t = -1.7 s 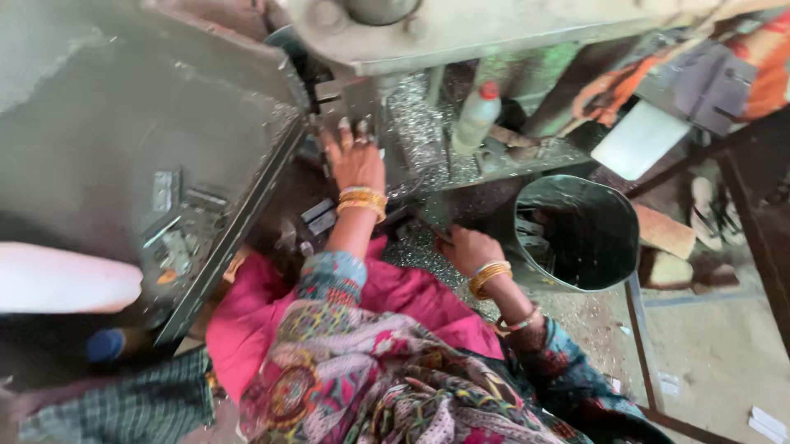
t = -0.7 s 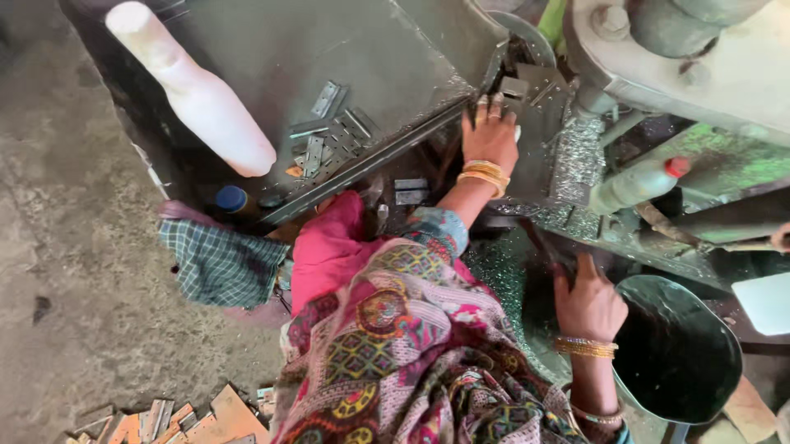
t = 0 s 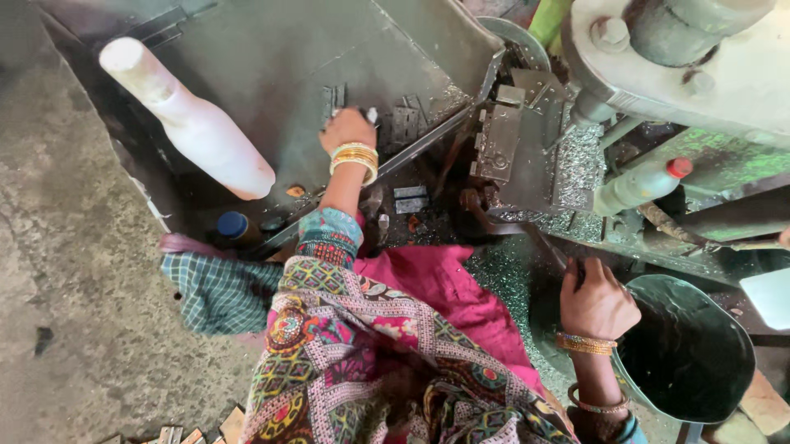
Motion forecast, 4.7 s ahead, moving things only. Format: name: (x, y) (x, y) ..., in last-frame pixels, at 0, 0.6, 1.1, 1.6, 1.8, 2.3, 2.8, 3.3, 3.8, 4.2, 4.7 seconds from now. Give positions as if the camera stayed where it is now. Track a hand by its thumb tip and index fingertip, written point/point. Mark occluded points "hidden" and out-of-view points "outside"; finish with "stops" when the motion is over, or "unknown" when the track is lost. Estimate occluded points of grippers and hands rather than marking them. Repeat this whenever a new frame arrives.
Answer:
dark metal press lever: (546, 247) (555, 240) (576, 247) (571, 242) (552, 228) (528, 260) (523, 259) (523, 263) (552, 237) (550, 239) (543, 237)
small bunch of steel hinges: (346, 113) (355, 93) (593, 225) (562, 200) hidden hidden hidden hidden hidden hidden hidden
left hand: (375, 116)/(357, 116) (362, 107)/(346, 103) (568, 226)/(565, 216) (539, 211)/(554, 192) (535, 185)/(538, 167) (533, 165)/(518, 152) (526, 148)/(523, 135) (528, 141)/(530, 129) (533, 208)/(540, 193) (537, 167)/(536, 159) (534, 171)/(530, 151)
right hand: (573, 261)/(585, 275) (560, 258)/(583, 253) (594, 240)/(607, 234) (591, 230)/(639, 213) (561, 246)/(588, 236) (529, 285)/(542, 289) (526, 283)/(540, 289) (520, 289)/(533, 290) (574, 239)/(589, 246) (566, 246)/(586, 244) (558, 253)/(577, 244)

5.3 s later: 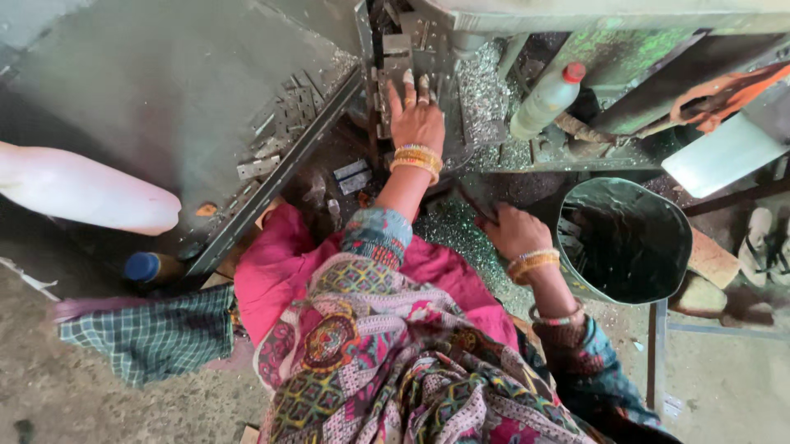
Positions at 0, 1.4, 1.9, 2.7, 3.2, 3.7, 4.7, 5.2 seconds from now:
dark metal press lever: (472, 203) (470, 196) (474, 188) (473, 215) (471, 206) (473, 198) (471, 198) (470, 209)
small bunch of steel hinges: (294, 111) (288, 116) (429, 117) hidden hidden hidden hidden hidden
left hand: (430, 133)/(425, 104) (302, 124)/(274, 110) (429, 139)/(433, 118) (430, 120)/(427, 111) (426, 109)/(427, 96) (441, 126)/(431, 108) (430, 116)/(424, 102) (427, 111)/(423, 100)
right hand: (483, 231)/(499, 230) (492, 198)/(509, 199) (492, 196)/(509, 197) (480, 232)/(496, 232) (484, 228)/(500, 230) (492, 204)/(512, 191) (477, 216)/(499, 210) (477, 232)/(494, 230)

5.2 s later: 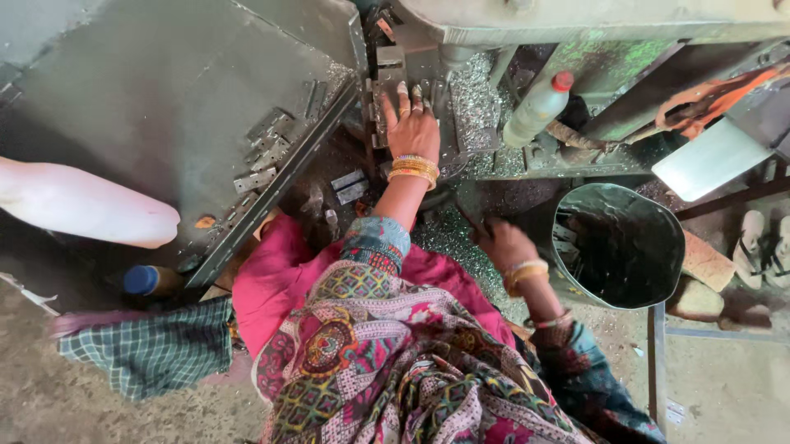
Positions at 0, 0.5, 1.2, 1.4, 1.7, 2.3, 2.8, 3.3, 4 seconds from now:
dark metal press lever: (467, 216) (463, 222) (459, 217) (473, 219) (469, 198) (463, 190) (469, 213) (462, 226) (466, 222)
small bunch of steel hinges: (269, 127) (269, 127) (269, 127) (269, 127) (275, 130) (439, 124) hidden hidden hidden
left hand: (423, 120)/(419, 109) (428, 105)/(423, 87) (418, 112)/(418, 101) (372, 118)/(369, 98) (280, 133)/(280, 133) (420, 127)/(423, 102) (430, 133)/(422, 132) (426, 122)/(420, 112) (430, 134)/(422, 121)
right hand: (474, 238)/(491, 236) (468, 241)/(482, 240) (464, 243)/(476, 241) (482, 242)/(501, 236) (481, 203)/(502, 199) (478, 205)/(497, 194) (474, 236)/(491, 229) (471, 243)/(484, 242) (481, 241)/(502, 228)

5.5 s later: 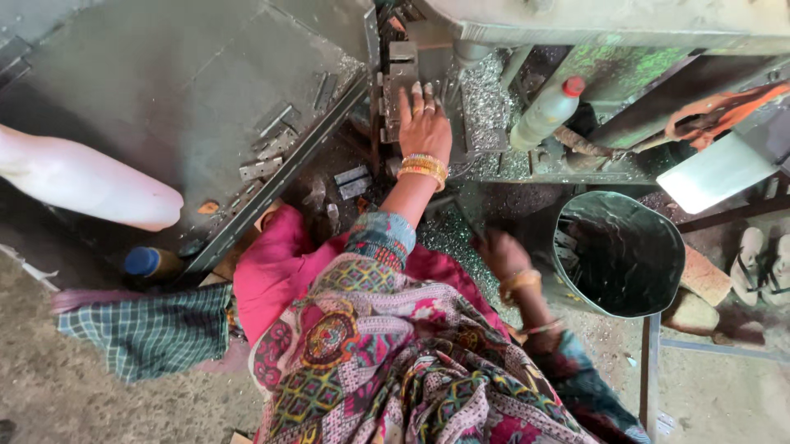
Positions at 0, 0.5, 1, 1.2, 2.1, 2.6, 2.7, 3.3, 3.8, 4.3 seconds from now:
dark metal press lever: (467, 221) (465, 229) (479, 211) (481, 209) (481, 211) (494, 223) (494, 223) (494, 223) (478, 204) (472, 206)
small bunch of steel hinges: (276, 147) (276, 147) (282, 123) (282, 118) (275, 139) (509, 172) (508, 174) (496, 181) hidden hidden
left hand: (435, 118)/(431, 99) (438, 113)/(434, 103) (302, 126)/(272, 109) (306, 132)/(279, 116) (289, 144)/(269, 139) (500, 175)/(484, 156) (497, 183)/(485, 160) (488, 191)/(486, 173) (445, 155)/(450, 138) (435, 120)/(427, 107)
right hand: (473, 239)/(488, 240) (471, 242)/(485, 239) (513, 200)/(522, 197) (512, 202)/(521, 199) (504, 198)/(511, 200) (503, 203)/(503, 192) (504, 204)/(507, 202) (494, 201)/(497, 195) (495, 205)/(514, 192) (478, 228)/(494, 222)

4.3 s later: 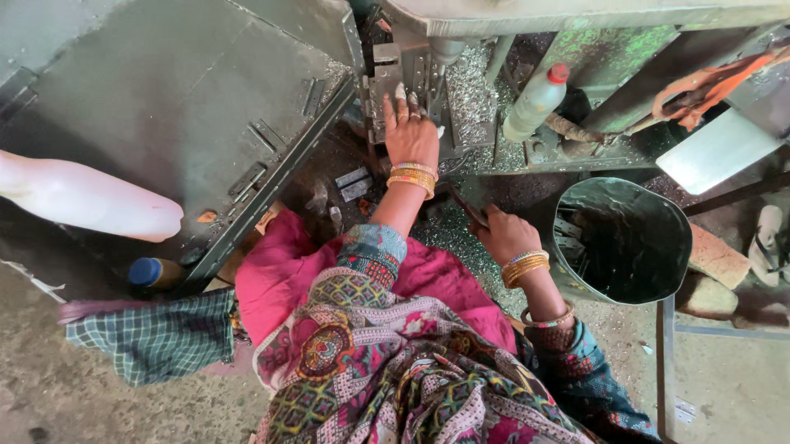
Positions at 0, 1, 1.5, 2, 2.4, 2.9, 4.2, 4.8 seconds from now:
dark metal press lever: (465, 206) (458, 226) (463, 219) (460, 209) (464, 194) (463, 215) (465, 216) (464, 210)
left hand: (425, 122)/(416, 109) (423, 116)/(420, 100) (429, 109)/(428, 92) (452, 148)/(446, 122) (432, 155)/(426, 135) (423, 117)/(419, 102) (424, 124)/(424, 113) (339, 105)/(334, 98)
right hand: (474, 228)/(490, 220) (465, 244)/(479, 243) (468, 244)/(480, 234) (486, 189)/(499, 187) (477, 214)/(495, 204) (466, 237)/(481, 233) (469, 240)/(482, 233) (498, 209)/(509, 198)

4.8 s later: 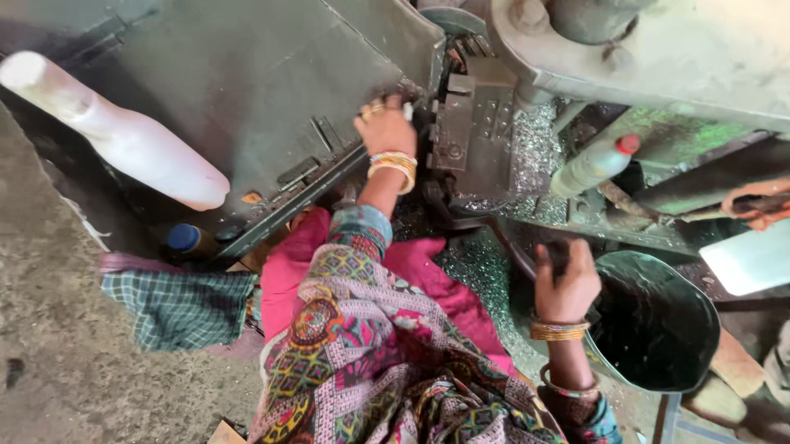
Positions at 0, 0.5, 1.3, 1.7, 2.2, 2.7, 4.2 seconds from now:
dark metal press lever: (512, 247) (512, 236) (511, 225) (506, 226) (500, 250) stops
narrow steel hinges: (393, 104) (362, 105) (469, 143) hidden hidden hidden hidden
left hand: (402, 116)/(398, 109) (385, 130)/(371, 116) (451, 155)/(451, 139) (492, 170)/(480, 150) (480, 165)/(474, 149) (488, 159)/(484, 147) (489, 163)/(488, 142)
right hand: (540, 253)/(554, 245) (544, 225)/(553, 226) (534, 215)/(551, 222) (516, 251)/(538, 245) (500, 269)/(512, 272) (510, 278)/(510, 287) (500, 286)/(515, 282)

